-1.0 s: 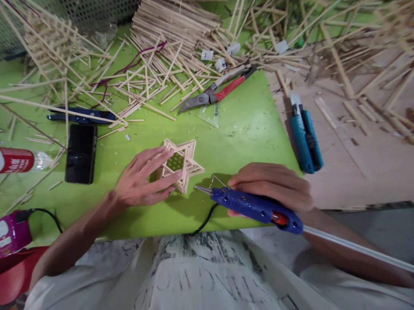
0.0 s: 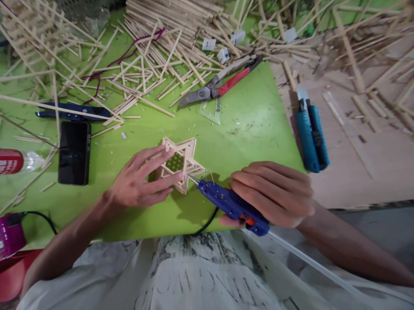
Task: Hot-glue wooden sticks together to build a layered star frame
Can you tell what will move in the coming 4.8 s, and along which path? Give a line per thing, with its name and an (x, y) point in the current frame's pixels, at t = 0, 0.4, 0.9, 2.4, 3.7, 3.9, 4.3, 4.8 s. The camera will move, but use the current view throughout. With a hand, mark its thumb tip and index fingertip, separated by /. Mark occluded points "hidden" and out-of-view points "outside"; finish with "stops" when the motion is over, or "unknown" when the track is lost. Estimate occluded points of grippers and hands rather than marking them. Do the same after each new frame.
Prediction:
blue hot glue gun: (232, 204) (227, 201) (227, 200) (235, 192) (228, 192) stops
right hand: (218, 215)/(228, 190) (216, 213)/(226, 189) (212, 212)/(226, 189) (216, 208)/(236, 184) (212, 205)/(235, 184) (212, 202)/(234, 181) (214, 201)/(231, 181) (214, 203)/(230, 182)

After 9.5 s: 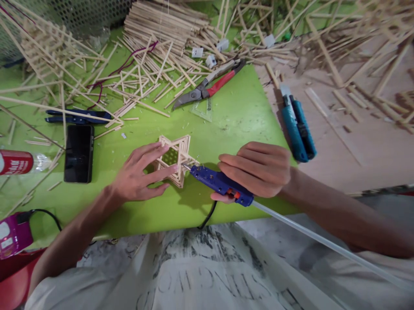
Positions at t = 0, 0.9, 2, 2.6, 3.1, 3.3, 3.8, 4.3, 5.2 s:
blue hot glue gun: (221, 183) (224, 185) (220, 185) (223, 188) (223, 191) (223, 194) (231, 181) (252, 169) (249, 164)
right hand: (207, 193)/(220, 173) (209, 194)/(223, 171) (207, 195)/(220, 174) (209, 198)/(220, 175) (212, 204)/(220, 179) (213, 207)/(220, 181) (215, 195)/(223, 175) (242, 177)/(232, 166) (242, 174)/(232, 165)

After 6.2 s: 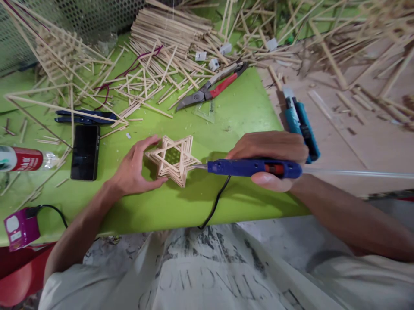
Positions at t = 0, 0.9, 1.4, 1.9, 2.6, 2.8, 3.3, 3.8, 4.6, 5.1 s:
blue hot glue gun: (252, 168) (251, 166) (250, 166) (246, 168) (244, 170) (244, 170) (243, 170) (232, 169) (224, 172) (223, 173)
left hand: (166, 179)/(157, 136) (171, 188)/(150, 133) (168, 177)/(150, 133) (171, 176)/(168, 141) (168, 172)/(174, 163) stops
right hand: (246, 178)/(233, 168) (244, 177)/(229, 167) (244, 177)/(227, 168) (240, 179)/(227, 169) (237, 180)/(226, 169) (236, 179)/(226, 170) (236, 179)/(226, 170) (221, 178)/(222, 169) (212, 181)/(217, 170) (212, 184)/(217, 171)

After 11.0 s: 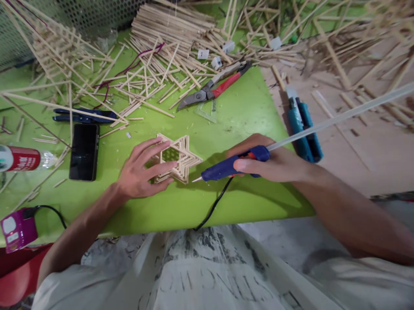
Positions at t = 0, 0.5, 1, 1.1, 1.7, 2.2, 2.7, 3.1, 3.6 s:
blue hot glue gun: (234, 164) (264, 126) (241, 159) (250, 143) (246, 171) (263, 179) (260, 142) (253, 162) (240, 170)
left hand: (168, 176)/(176, 166) (168, 176)/(175, 163) (170, 177)/(176, 158) (170, 177)/(173, 153) (163, 184)/(154, 134) (177, 191)/(149, 133) (171, 185)/(152, 129) (166, 174)/(149, 132) (172, 181)/(160, 141)
right hand: (227, 169)/(235, 171) (273, 104)/(247, 133) (252, 151)/(231, 166) (267, 127)/(229, 156) (250, 181)/(241, 179) (272, 197)/(267, 186) (253, 137)/(257, 160) (259, 162)/(243, 173) (229, 186)/(229, 169)

